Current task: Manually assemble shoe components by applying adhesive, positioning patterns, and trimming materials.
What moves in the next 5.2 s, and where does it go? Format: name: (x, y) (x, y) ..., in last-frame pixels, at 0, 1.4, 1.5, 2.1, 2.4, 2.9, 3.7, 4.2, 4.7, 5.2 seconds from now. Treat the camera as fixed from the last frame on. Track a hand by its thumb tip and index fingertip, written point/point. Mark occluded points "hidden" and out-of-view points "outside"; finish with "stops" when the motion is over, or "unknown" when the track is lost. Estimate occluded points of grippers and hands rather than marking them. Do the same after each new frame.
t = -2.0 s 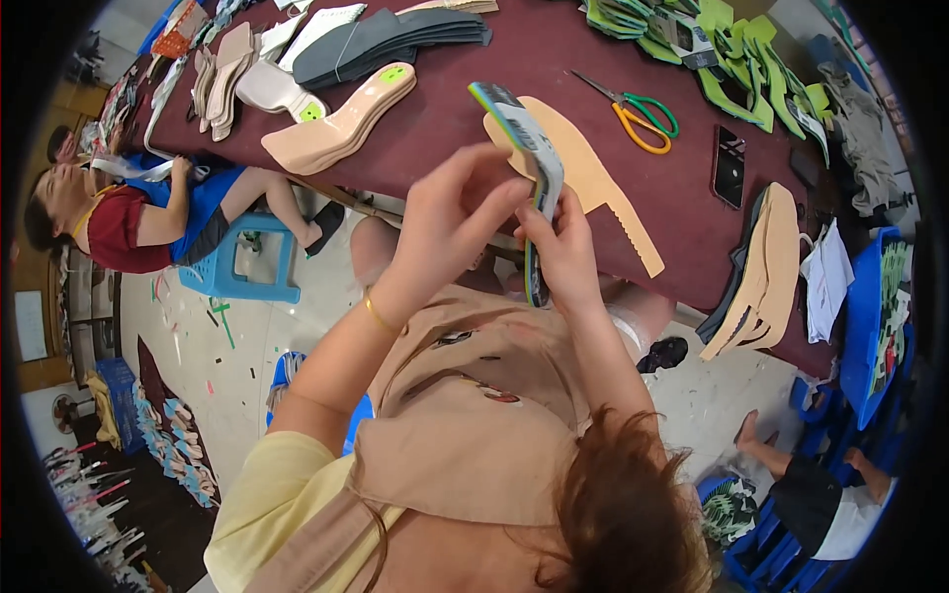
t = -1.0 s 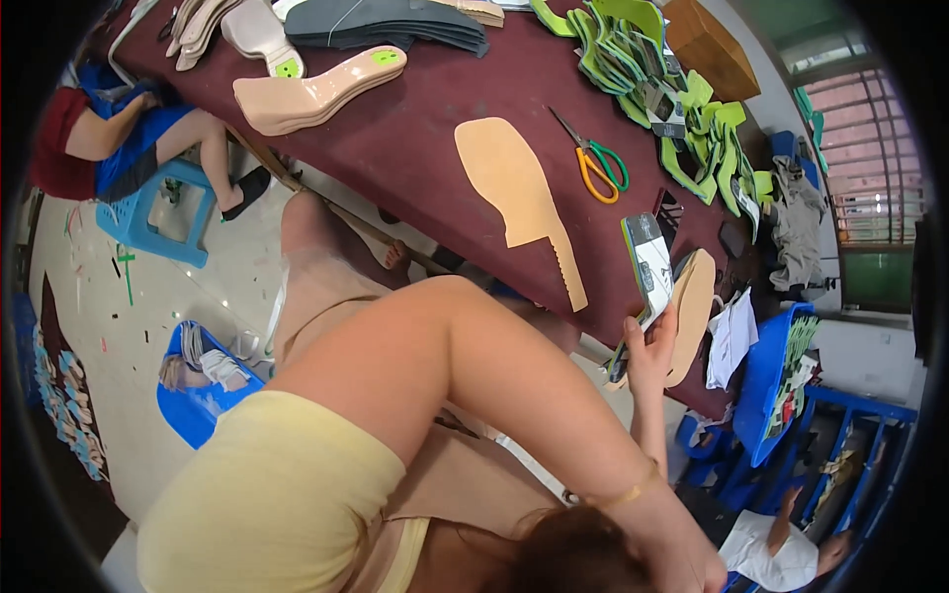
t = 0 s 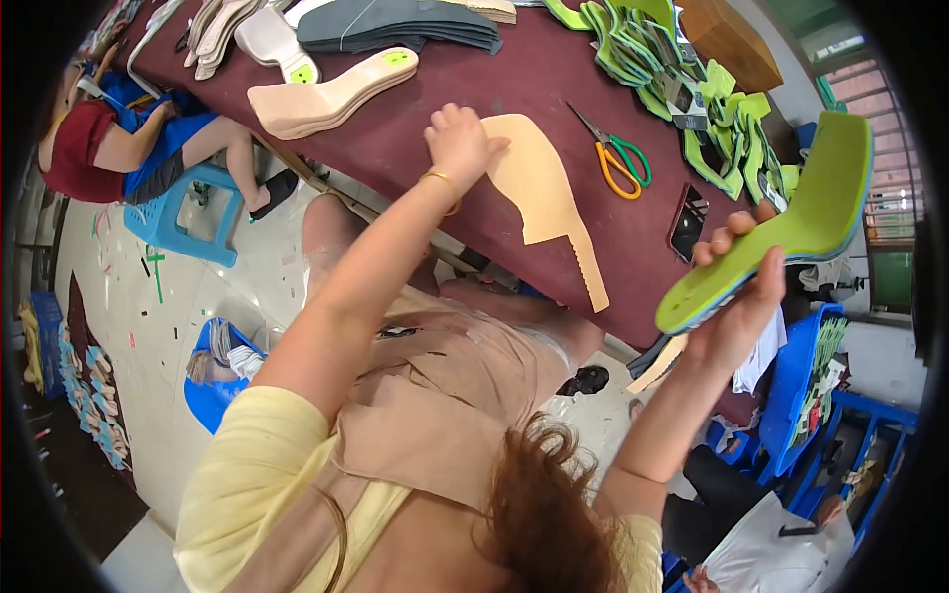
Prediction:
green and white insole board: (786, 234) (570, 261) (570, 263) (570, 254) (563, 256) (563, 257) (618, 274) (623, 267) (617, 286) (619, 279)
beige insole cover piece: (540, 185) (517, 242) (516, 243) (514, 234) (510, 237) (519, 240) (584, 235) (594, 230) (576, 263) (600, 261)
left hand: (501, 141)/(472, 130) (533, 178)/(580, 194) (536, 177)/(582, 196) (566, 164)/(594, 172) (563, 152)/(591, 167) (566, 160)/(581, 170) (609, 284)/(611, 271) (618, 270)/(618, 262) (603, 245)/(624, 267) (606, 290)/(611, 278)
right hand: (774, 254)/(759, 204) (526, 304)/(578, 272) (527, 305)/(578, 273) (608, 292)/(630, 259) (591, 283)/(571, 260) (612, 287)/(585, 255) (610, 301)/(613, 278) (619, 291)/(619, 271) (649, 305)/(628, 261) (632, 296)/(620, 269)

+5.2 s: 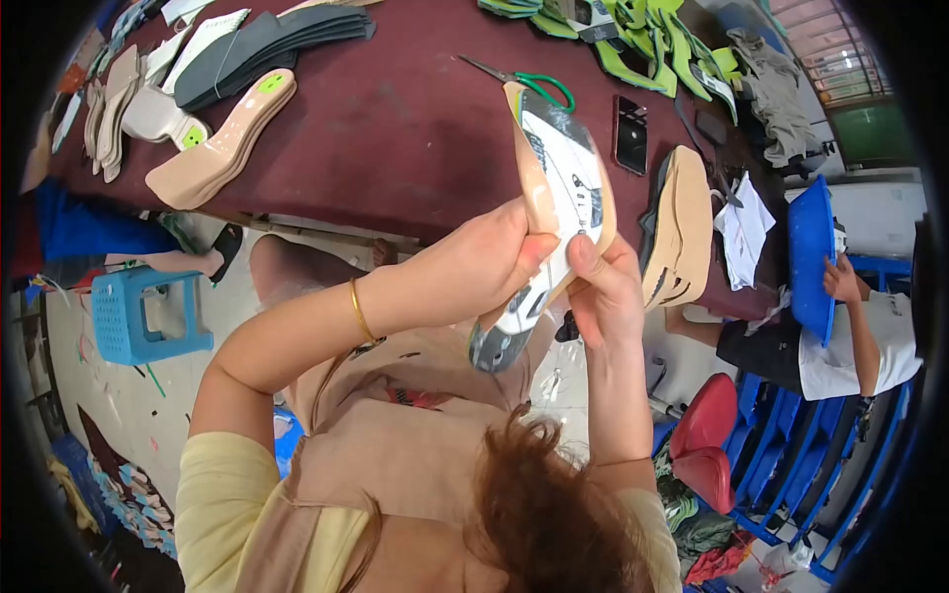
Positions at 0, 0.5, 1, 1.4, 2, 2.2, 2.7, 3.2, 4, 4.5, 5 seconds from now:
green and white insole board: (560, 222) (537, 224) (511, 224) (395, 194) (261, 191) (250, 192) (434, 148) (449, 157) (448, 161) (422, 189) (415, 227)
beige insole cover piece: (538, 208) (511, 247) (482, 226) (328, 215) (219, 202) (210, 209) (441, 151) (467, 157) (467, 164) (512, 182) (456, 172)
left hand: (548, 240)/(552, 224) (514, 210)/(537, 206) (511, 263)/(521, 237) (452, 221)/(461, 163) (243, 203)/(279, 111) (240, 212)/(267, 131) (469, 128)/(468, 119) (464, 151)/(462, 147) (460, 179)/(459, 158) (463, 217)/(451, 185) (481, 219)/(455, 205)
right hand: (580, 236)/(560, 210) (562, 239)/(541, 209) (531, 231)/(526, 212) (451, 228)/(463, 193) (324, 130)/(286, 163) (293, 197)/(282, 176) (455, 167)/(461, 134) (496, 168)/(508, 177) (480, 192)/(497, 190) (589, 191)/(585, 185) (542, 224)/(542, 223)

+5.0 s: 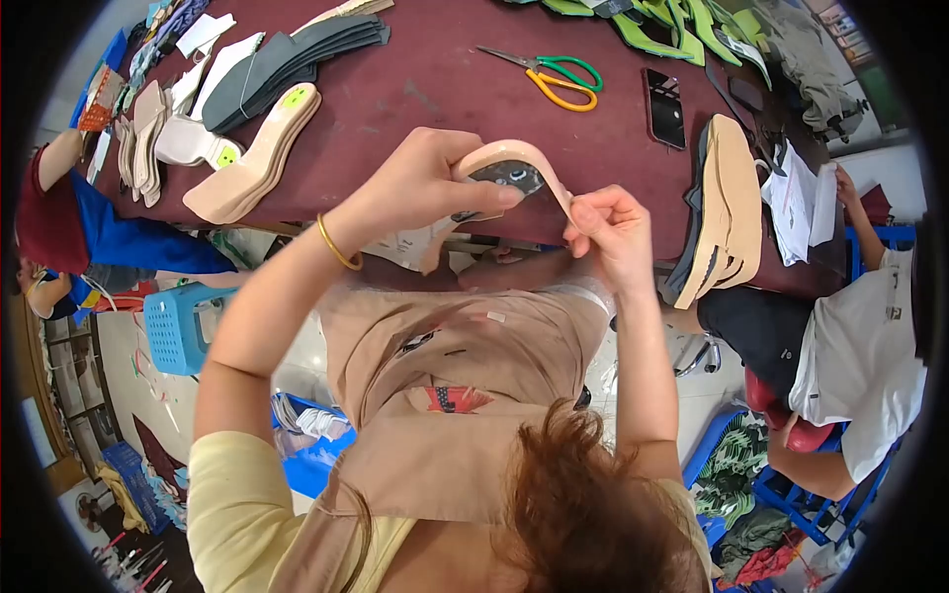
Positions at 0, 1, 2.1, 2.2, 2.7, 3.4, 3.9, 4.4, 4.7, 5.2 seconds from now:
green and white insole board: (445, 219) (439, 253) (401, 229) (397, 229) (409, 239) (506, 263) (538, 263) (522, 259) (599, 257) (615, 291)
beige insole cover piece: (482, 160) (469, 252) (450, 243) (451, 253) (415, 277) (473, 298) (493, 300) (485, 289) (546, 281) (552, 300)
green and orange scissors: (550, 76) (540, 72) (576, 93) stops
left hand: (510, 205)/(485, 194) (456, 150)/(466, 168) (375, 147)/(403, 156) (356, 146)/(393, 149) (420, 137)/(460, 165) (541, 203)/(552, 224) (553, 183)/(575, 232) (548, 190)/(562, 228) (566, 277)/(574, 227) (590, 229)/(584, 233)
right hand: (578, 206)/(578, 205) (558, 82)/(554, 62) (431, 203)/(460, 202) (436, 186)/(444, 209) (432, 189)/(464, 198) (556, 184)/(556, 196) (581, 190)/(549, 198) (574, 172)/(534, 164) (649, 167)/(625, 180) (676, 190)/(658, 212)

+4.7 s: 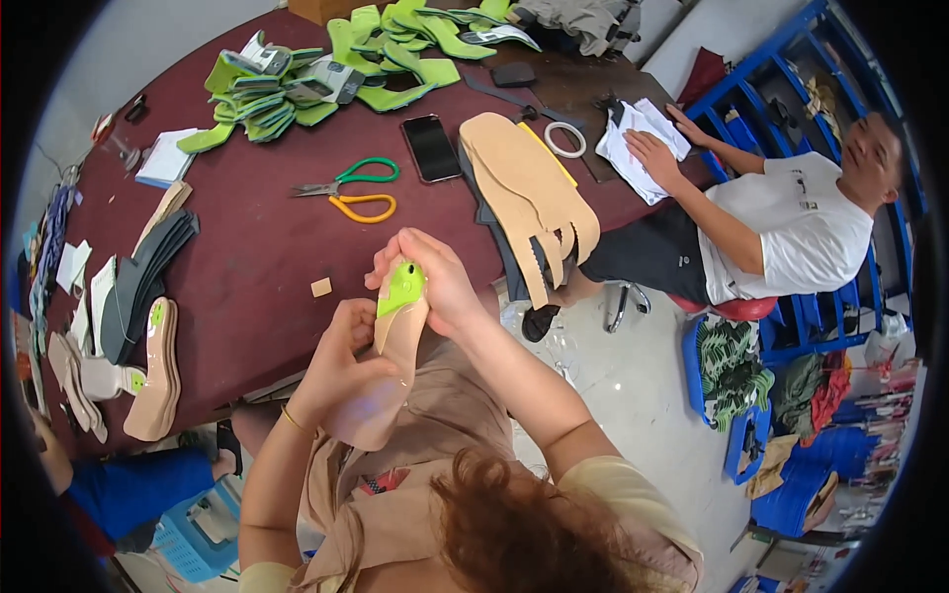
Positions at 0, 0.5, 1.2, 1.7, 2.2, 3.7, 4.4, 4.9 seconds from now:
green and white insole board: (391, 338) (409, 359) (364, 332) (341, 333) (215, 333) stops
beige insole cover piece: (383, 371) (389, 385) (380, 359) (361, 357) (220, 338) stops
stack of beige and grey cover pieces: (523, 196) (523, 196) (523, 196) (523, 196) (502, 210) (505, 203) stops
left hand: (399, 357)/(387, 313) (388, 313)/(390, 316) (346, 292)/(379, 303) (327, 293)/(356, 314) (354, 279)/(336, 252) (343, 139)/(359, 126) (263, 361)/(263, 332) (255, 346)/(250, 318)
right hand: (406, 231)/(393, 255) (433, 236)/(427, 266) (367, 285)/(341, 279) (346, 323)/(328, 295) (484, 224)/(527, 204) (482, 209)/(505, 168) (491, 209)/(512, 172) (494, 208)/(513, 176)

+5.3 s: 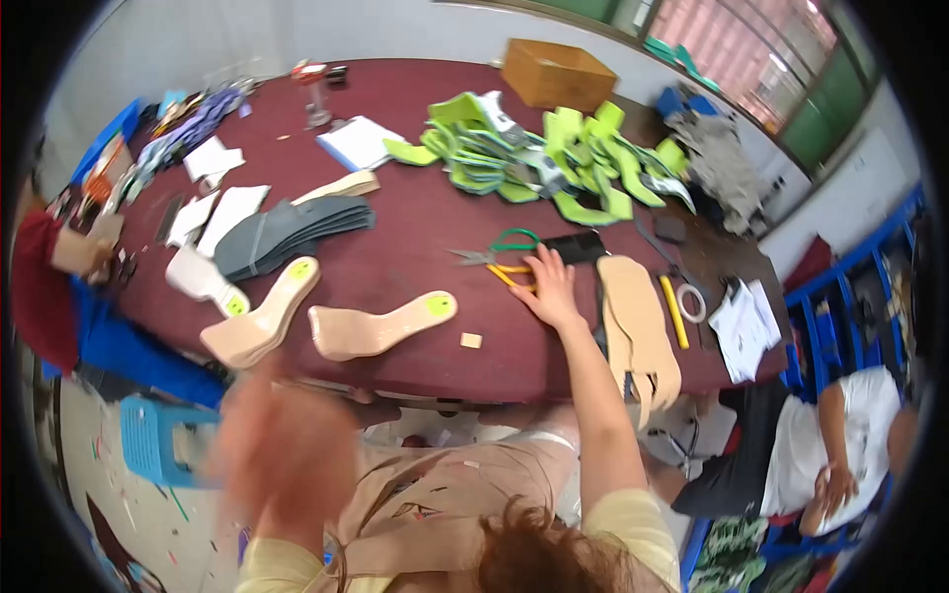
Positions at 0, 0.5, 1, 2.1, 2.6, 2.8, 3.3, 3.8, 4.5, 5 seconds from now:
green and white insole board: (385, 328) (388, 339) (393, 342) (403, 332) (390, 339) (330, 310) (267, 311) stops
beige insole cover piece: (371, 332) (362, 341) (372, 347) (396, 338) (380, 343) (320, 316) (259, 322) stops
green and orange scissors: (504, 259) (495, 251) (505, 290) (452, 245) (401, 295) (442, 234) (475, 234) stops
stack of beige and grey cover pieces: (635, 329) (635, 329) (635, 329) (635, 329) (635, 329) (635, 329) (635, 329) (629, 330) (620, 334) (497, 369)
beige insole cover piece: hidden hidden hidden hidden hidden hidden hidden (629, 299) (735, 356) (681, 382)
left hand: (353, 373)/(340, 308) (449, 341)/(440, 300) (449, 322)/(433, 291) (383, 317)/(350, 289) (362, 338)/(333, 319) (292, 317)/(262, 301) (212, 309)/(183, 287) (428, 364)/(433, 354) (647, 364)/(645, 340) (529, 305)/(539, 296)
right hand: (513, 291)/(529, 258) (490, 272)/(511, 259) (530, 279)/(502, 290) (467, 256)/(451, 274) (410, 297)/(399, 317) (437, 260)/(443, 272) (408, 472)/(396, 458) (618, 308)/(627, 306) (755, 356)/(750, 335) (661, 337)/(673, 321)

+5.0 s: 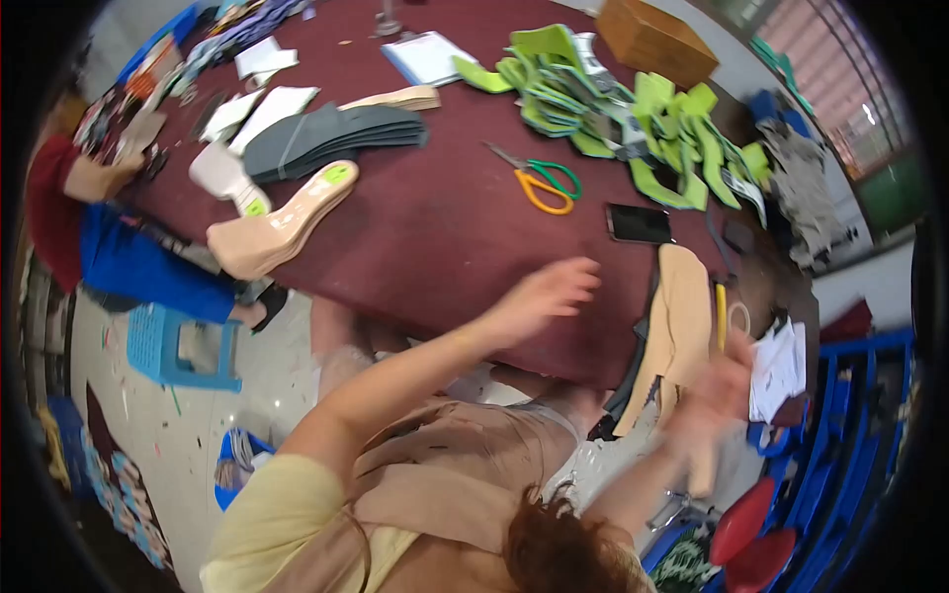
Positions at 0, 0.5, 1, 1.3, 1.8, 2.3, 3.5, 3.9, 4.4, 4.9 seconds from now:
beige insole cover piece: (712, 415) (456, 265) (454, 262) (435, 275) (454, 260) (425, 286) (392, 297) (369, 321) (370, 327) (378, 294)
green and white insole board: hidden hidden outside (487, 194) (595, 318) (495, 317) (438, 310) (422, 323) (409, 321) (423, 299)
left hand: (579, 275)/(591, 266) (428, 222)/(440, 220) (427, 219)/(427, 208) (411, 254)/(420, 223) (423, 227)/(392, 233) (402, 271)/(427, 251) (380, 283)/(411, 258) (374, 260)/(408, 249) (375, 254)/(404, 246) (406, 302)/(423, 272)
right hand: (711, 359)/(728, 346) (595, 158)/(600, 154) outside (566, 167)/(582, 143) (570, 323)/(552, 307) (468, 378)/(493, 321) (450, 356)/(475, 326) (464, 335)/(448, 309) (455, 333)/(433, 325) (446, 324)/(445, 299)

